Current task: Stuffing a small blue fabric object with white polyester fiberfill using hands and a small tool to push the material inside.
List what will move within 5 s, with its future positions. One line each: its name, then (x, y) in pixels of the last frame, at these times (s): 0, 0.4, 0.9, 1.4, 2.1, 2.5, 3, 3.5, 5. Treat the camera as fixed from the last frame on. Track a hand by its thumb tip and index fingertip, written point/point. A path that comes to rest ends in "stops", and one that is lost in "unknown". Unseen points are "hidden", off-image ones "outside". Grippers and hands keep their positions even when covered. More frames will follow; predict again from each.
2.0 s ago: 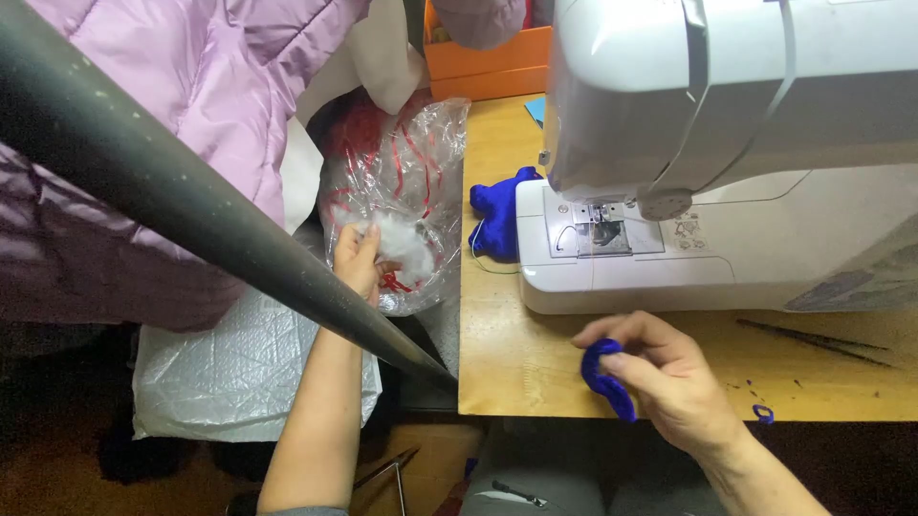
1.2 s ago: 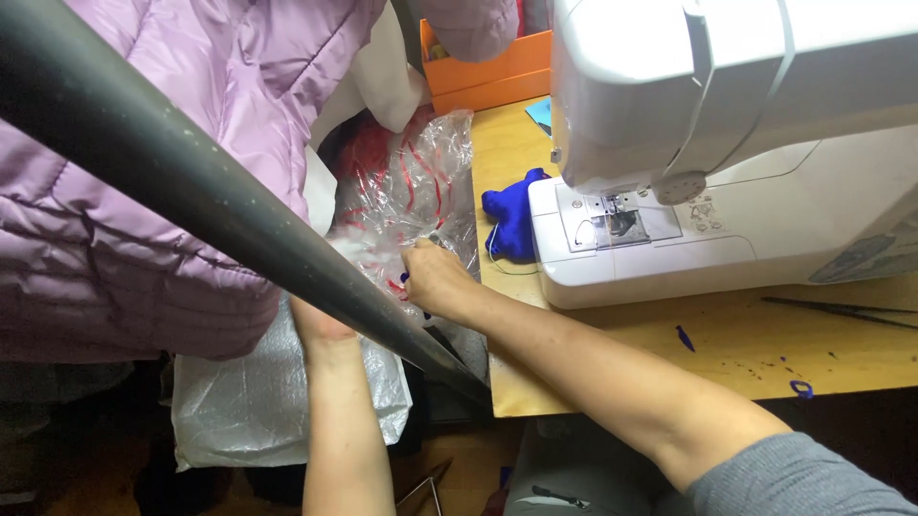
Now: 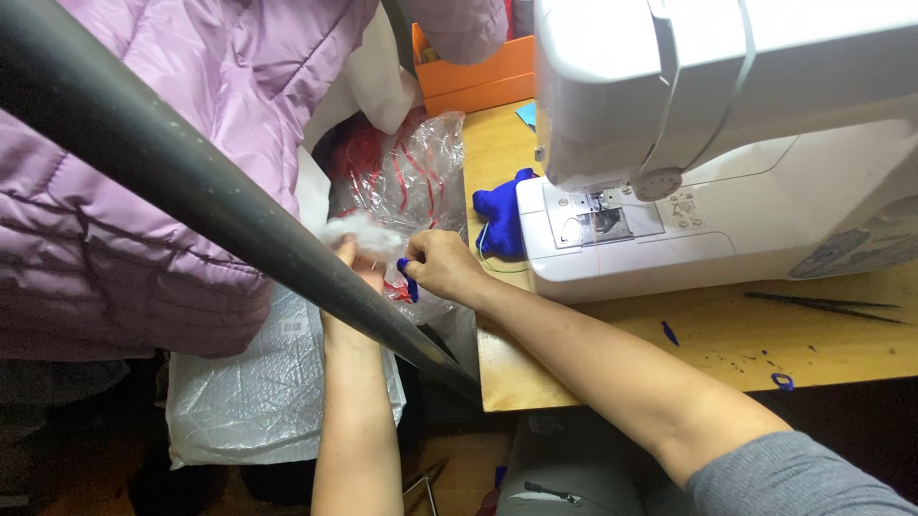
small blue velvet fabric piece: (409, 280) (411, 288) (428, 292) (460, 275) (570, 351) (637, 367) (658, 346) (664, 349) (675, 352)
clump of white fiberfill: (361, 234) (278, 311) (382, 250) (369, 259) (421, 438) (615, 422) (629, 367) (600, 366) (628, 353)
left hand: (285, 247)/(292, 237) (211, 318)/(223, 304) (252, 289)/(255, 286) (271, 295)/(270, 297) (414, 438)/(406, 414) (621, 414)/(597, 420) (630, 366)/(616, 357) (585, 343)/(624, 340) (660, 330)/(654, 339)
right hand: (409, 264)/(410, 264) (409, 265)/(417, 260) (424, 255)/(423, 255) (460, 262)/(457, 253) (579, 329)/(571, 327) (640, 346)/(652, 344) (671, 324)/(654, 328) (679, 318)/(676, 324) (674, 340)/(676, 342)

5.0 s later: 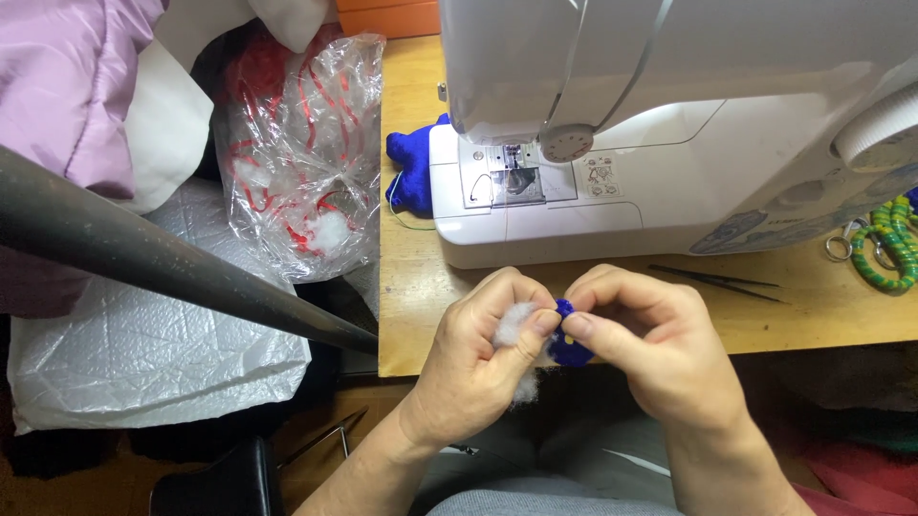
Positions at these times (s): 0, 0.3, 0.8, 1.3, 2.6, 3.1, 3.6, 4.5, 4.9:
small blue velvet fabric piece: (568, 337) (579, 331) (570, 298) (569, 279) (576, 268) (564, 271) (571, 260) (557, 254) (571, 258)
clump of white fiberfill: (518, 337) (520, 328) (521, 311) (552, 339) (557, 322) (539, 322) (552, 324) (532, 296) (543, 318)
left hand: (553, 313)/(548, 321) (550, 305)/(545, 314) (550, 311)/(524, 259) (549, 313)/(561, 303) (552, 312)/(573, 289) (557, 295)/(533, 261) (564, 281)/(570, 281) (546, 270)/(529, 251) (556, 284)/(545, 269)
right hand: (570, 322)/(573, 324) (587, 299)/(582, 307) (570, 285)/(576, 296) (579, 296)/(579, 292) (593, 294)/(593, 291) (578, 293)/(581, 294) (583, 283)/(586, 285) (563, 275)/(565, 289) (571, 277)/(567, 291)

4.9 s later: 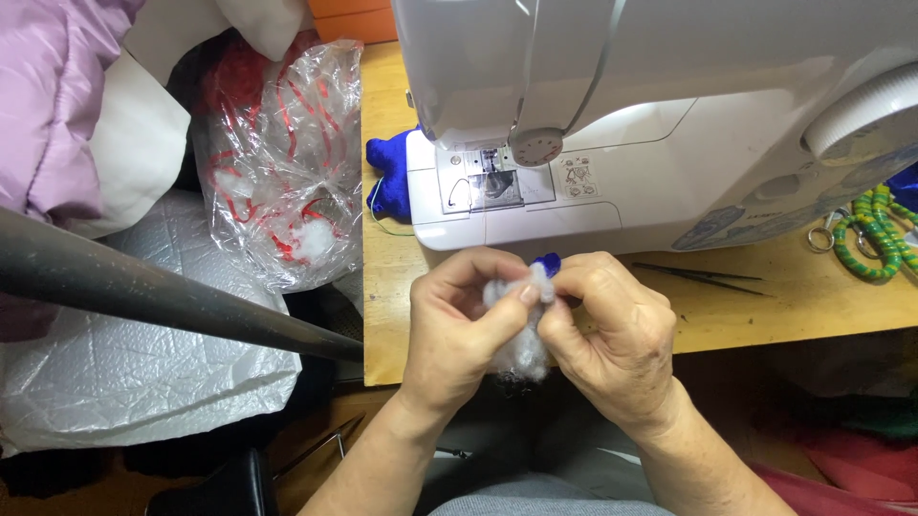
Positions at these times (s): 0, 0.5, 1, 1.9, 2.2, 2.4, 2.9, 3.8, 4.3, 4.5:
small blue velvet fabric piece: (548, 265) (536, 270) (543, 273) (541, 285) (531, 282) (541, 273) (542, 280) (554, 287) (560, 301) (565, 307)
clump of white fiberfill: (522, 327) (520, 337) (524, 336) (531, 364) (528, 359) (535, 352) (544, 360) (562, 362) (576, 369) (574, 374)
left hand: (534, 291)/(524, 276) (546, 293)/(524, 251) (541, 280)/(542, 260) (544, 312)/(538, 278) (524, 299)/(522, 281) (522, 292)/(512, 280) (537, 299)/(534, 284) (533, 312)/(535, 305) (549, 321)/(544, 320) (549, 321)/(544, 295)
right hand: (548, 285)/(544, 299) (550, 286)/(547, 300) (543, 291)/(539, 303) (555, 298)/(556, 305) (553, 307)/(548, 314) (554, 293)/(550, 297) (554, 309)/(554, 314) (567, 302)/(573, 282) (567, 305)/(575, 299) (568, 306)/(598, 304)

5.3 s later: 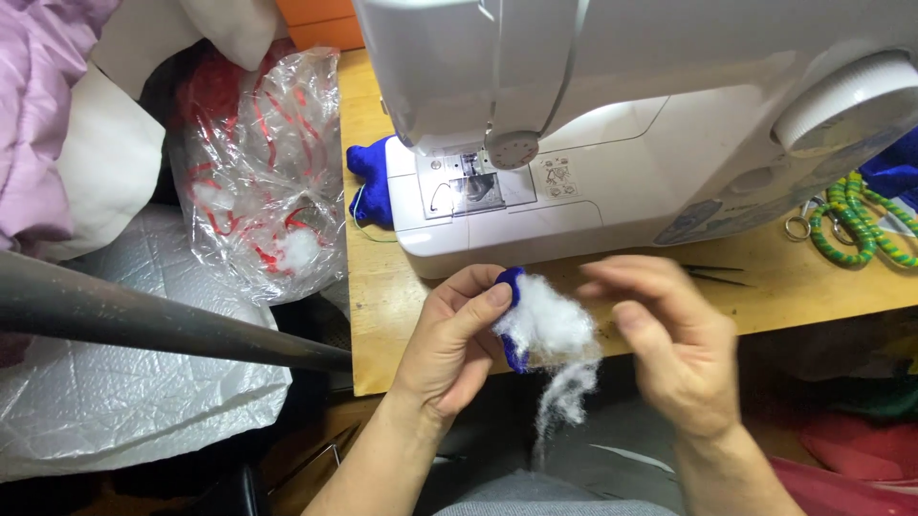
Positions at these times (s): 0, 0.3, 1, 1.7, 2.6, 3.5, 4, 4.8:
small blue velvet fabric piece: (509, 308) (510, 314) (528, 324) (535, 337) (524, 321) (517, 319) (495, 315) (526, 329)
clump of white fiberfill: (554, 333) (555, 336) (565, 341) (571, 380) (567, 331) (570, 357) (544, 338) (582, 365)
dark metal tweezers: (703, 271) (666, 270) (578, 337) hidden hidden hidden (603, 308) (711, 367)
left hand: (507, 291)/(506, 279) (505, 299)/(501, 283) (530, 319)/(522, 301) (561, 340)/(558, 331) (526, 313)/(520, 294) (528, 322)/(520, 295) (504, 312)/(492, 283) (533, 338)/(525, 305)
right hand: (622, 306)/(596, 276) (679, 288)/(682, 267) (609, 342)/(602, 325) (584, 349)/(579, 340) (607, 331)/(594, 315) (610, 345)/(593, 328) (644, 325)/(640, 301) (691, 370)/(704, 338)

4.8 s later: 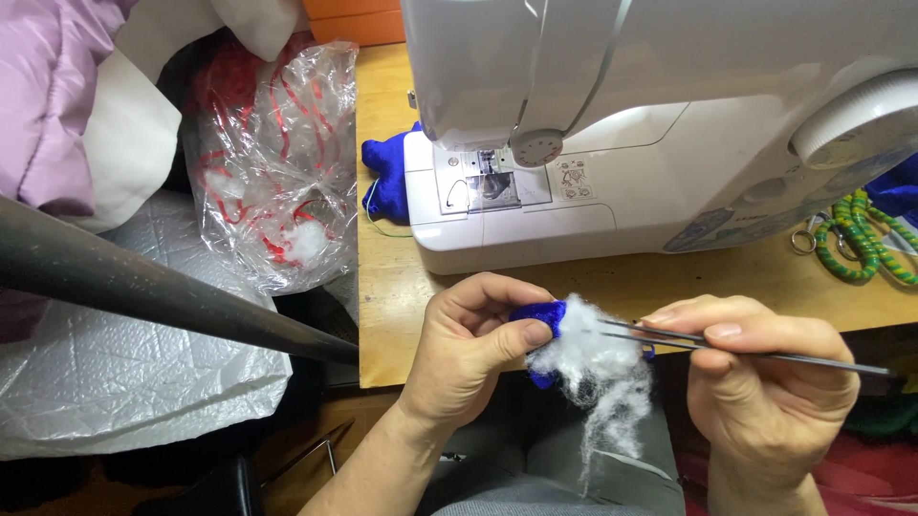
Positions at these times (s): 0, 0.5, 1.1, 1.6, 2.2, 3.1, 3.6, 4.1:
small blue velvet fabric piece: (541, 324) (540, 312) (564, 330) (565, 335) (558, 318) (531, 311) (545, 315) (546, 313)
clump of white fiberfill: (595, 361) (589, 341) (606, 361) (617, 355) (608, 342) (593, 331) (600, 347) (582, 355)
dark metal tweezers: (746, 351) (740, 348) (726, 337) (728, 312) (706, 291) (790, 306) (613, 300) hidden
left hand: (548, 333)/(540, 300) (549, 314)/(537, 285) (575, 329)/(563, 308) (569, 314)/(564, 311) (546, 313)/(554, 290) (541, 310)/(536, 290) (550, 326)/(550, 306) (552, 324)/(549, 303)
right hand: (707, 367)/(720, 337) (702, 358)/(728, 337) (676, 342)/(694, 326) (681, 319)/(690, 306) (669, 298)/(680, 288) (838, 297)/(789, 293) (635, 332)/(613, 289) (613, 354)/(585, 318)

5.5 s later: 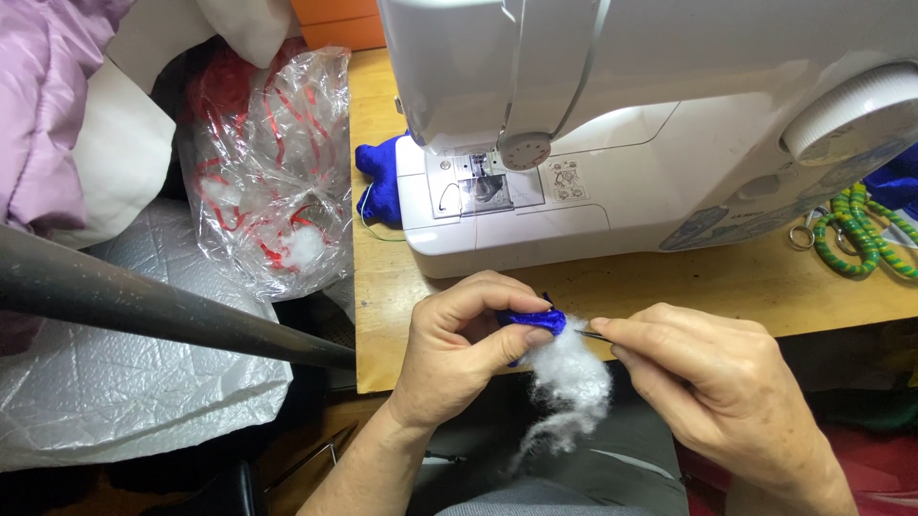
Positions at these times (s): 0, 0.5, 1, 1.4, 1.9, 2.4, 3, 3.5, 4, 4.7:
small blue velvet fabric piece: (536, 321) (550, 322) (526, 315) (544, 314) (538, 321) (572, 290) (549, 308) (555, 289) (531, 284) (550, 292)
clump of white fiberfill: (569, 377) (589, 368) (582, 329) (580, 335) (596, 366) (563, 363) (523, 360) (570, 360) (551, 347) (550, 360)
dark metal tweezers: (592, 335) (614, 328) (601, 318) (624, 303) (651, 285) (637, 296) (598, 302) (611, 291) (586, 291) (614, 288)
left hand: (548, 336)/(543, 313) (567, 327)/(571, 317) (548, 316)/(545, 308) (560, 322)/(560, 306) (555, 330)/(522, 291) (555, 317)/(563, 306) (540, 315)/(531, 311) (547, 329)/(551, 290) (514, 303)/(510, 309) (537, 334)/(545, 307)
right hand: (620, 351)/(598, 332) (634, 350)/(613, 327) (636, 331)/(612, 315) (607, 338)/(590, 321) (610, 300)/(592, 287) (589, 315)/(588, 305) (557, 333)/(571, 336) (564, 320)/(572, 320) (548, 317)/(558, 320) (566, 318)/(575, 318)

